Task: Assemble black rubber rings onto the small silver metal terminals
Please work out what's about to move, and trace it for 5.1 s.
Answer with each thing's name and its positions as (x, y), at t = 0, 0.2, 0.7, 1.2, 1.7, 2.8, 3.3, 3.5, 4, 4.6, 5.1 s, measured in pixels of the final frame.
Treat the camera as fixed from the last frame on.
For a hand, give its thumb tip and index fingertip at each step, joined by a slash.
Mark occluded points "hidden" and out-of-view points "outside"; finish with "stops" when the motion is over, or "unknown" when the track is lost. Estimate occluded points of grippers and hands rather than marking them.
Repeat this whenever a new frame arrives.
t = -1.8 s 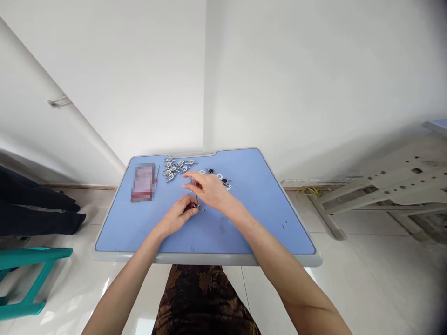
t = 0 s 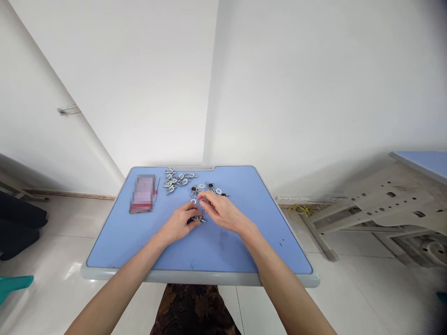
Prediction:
right hand: (203, 202)/(197, 201) (204, 202)/(195, 201) (201, 199)/(198, 198) (200, 199)/(203, 202) (200, 200)/(201, 204) (199, 199)/(194, 194) (203, 199)/(206, 200) (207, 197)/(202, 200) (201, 200)/(205, 204) (203, 197)/(203, 201) (203, 198)/(198, 192)

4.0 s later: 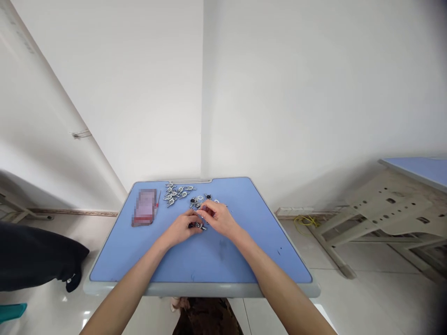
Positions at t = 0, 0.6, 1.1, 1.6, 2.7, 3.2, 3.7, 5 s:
left hand: (201, 230)/(204, 226) (201, 228)/(205, 223) (201, 229)/(203, 223) (201, 228)/(202, 223) (199, 226)/(201, 223) (196, 223)/(198, 221) (199, 229)/(201, 225) (201, 229)/(202, 226)
right hand: (199, 210)/(203, 214) (200, 208)/(201, 212) (201, 209)/(195, 203) (202, 207)/(199, 204) (200, 206)/(196, 204) (196, 202)/(197, 201) (196, 206)/(196, 205) (199, 211)/(192, 209)

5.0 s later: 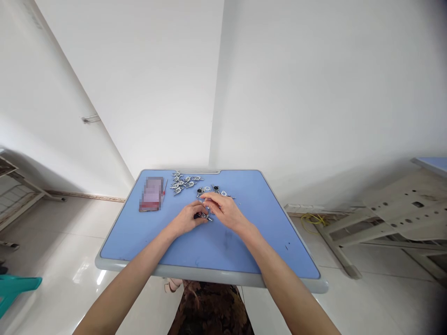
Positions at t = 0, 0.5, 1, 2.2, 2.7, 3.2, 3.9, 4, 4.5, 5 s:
right hand: (207, 201)/(200, 199) (210, 198)/(208, 199) (211, 199)/(203, 192) (205, 200)/(208, 203) (209, 199)/(204, 196) (207, 200)/(206, 200) (208, 198)/(205, 197) (210, 197)/(204, 194) (205, 200)/(211, 202) (211, 199)/(204, 193)

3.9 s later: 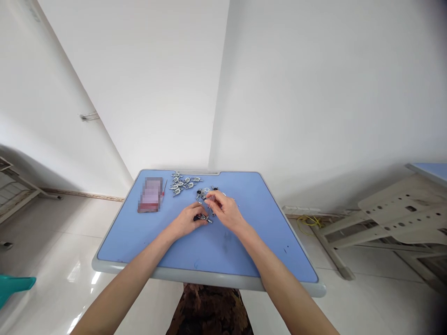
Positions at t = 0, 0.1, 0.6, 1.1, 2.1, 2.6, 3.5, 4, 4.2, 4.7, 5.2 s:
silver metal terminal with black ring: (203, 218) (203, 218) (204, 218) (204, 217) (202, 216) (202, 215) (201, 213) (201, 208) (201, 207) (201, 206) (199, 214)
small red-handled screwdriver: (210, 204) (210, 205) (212, 205) (210, 205) (212, 217) (213, 216) (213, 214) hidden hidden hidden (211, 213)
left hand: (207, 221)/(208, 218) (207, 222)/(208, 218) (206, 222)/(207, 218) (206, 220)/(207, 217) (206, 221)/(209, 216) (205, 219)/(206, 217) (204, 216)/(204, 214) (201, 210)/(202, 206) (201, 209)/(201, 204) (202, 211)/(201, 204) (203, 216)/(204, 213)
right hand: (208, 200)/(205, 199) (210, 199)/(204, 195) (205, 201)/(211, 204) (211, 201)/(204, 194) (212, 220)/(210, 221) (213, 218)/(211, 220) (212, 215)/(211, 218) (209, 208)/(209, 210) (208, 207)/(210, 211) (207, 208)/(209, 211) (209, 216)/(209, 219)

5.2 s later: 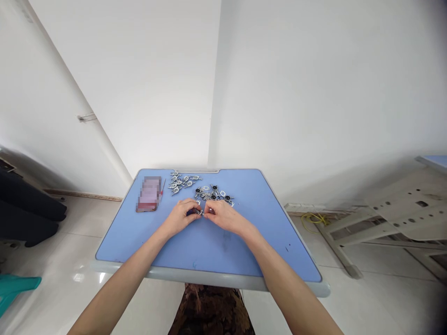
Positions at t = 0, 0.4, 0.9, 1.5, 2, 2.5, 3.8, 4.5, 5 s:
small red-handled screwdriver: (210, 211) (219, 211) (211, 198) (209, 204) stops
right hand: (208, 214)/(207, 217) (213, 205)/(206, 206) (212, 191)/(212, 196) (208, 198)/(206, 200) (207, 201)/(204, 203) (207, 201)/(205, 202) (208, 198)/(201, 194) (208, 198)/(199, 192) (207, 199)/(200, 190)

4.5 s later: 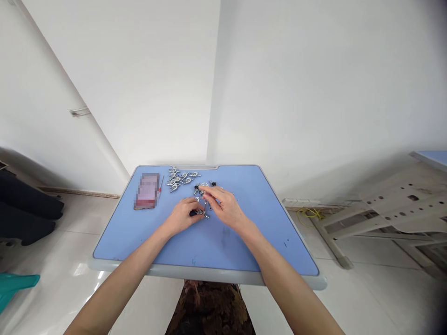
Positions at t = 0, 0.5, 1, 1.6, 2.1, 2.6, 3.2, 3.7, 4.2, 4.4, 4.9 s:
small red-handled screwdriver: (206, 200) (206, 200) (205, 200) (206, 200) (205, 199) (205, 200) (205, 201) (205, 201) (212, 201) (211, 202) (213, 215)
right hand: (206, 195)/(197, 189) (206, 196)/(199, 187) (206, 196)/(196, 188) (204, 197)/(198, 191) (205, 198)/(196, 187) (208, 197)/(196, 187) (205, 199)/(195, 192) (205, 201)/(196, 193) (212, 190)/(208, 192) (214, 194)/(209, 199) (210, 221)/(210, 221)

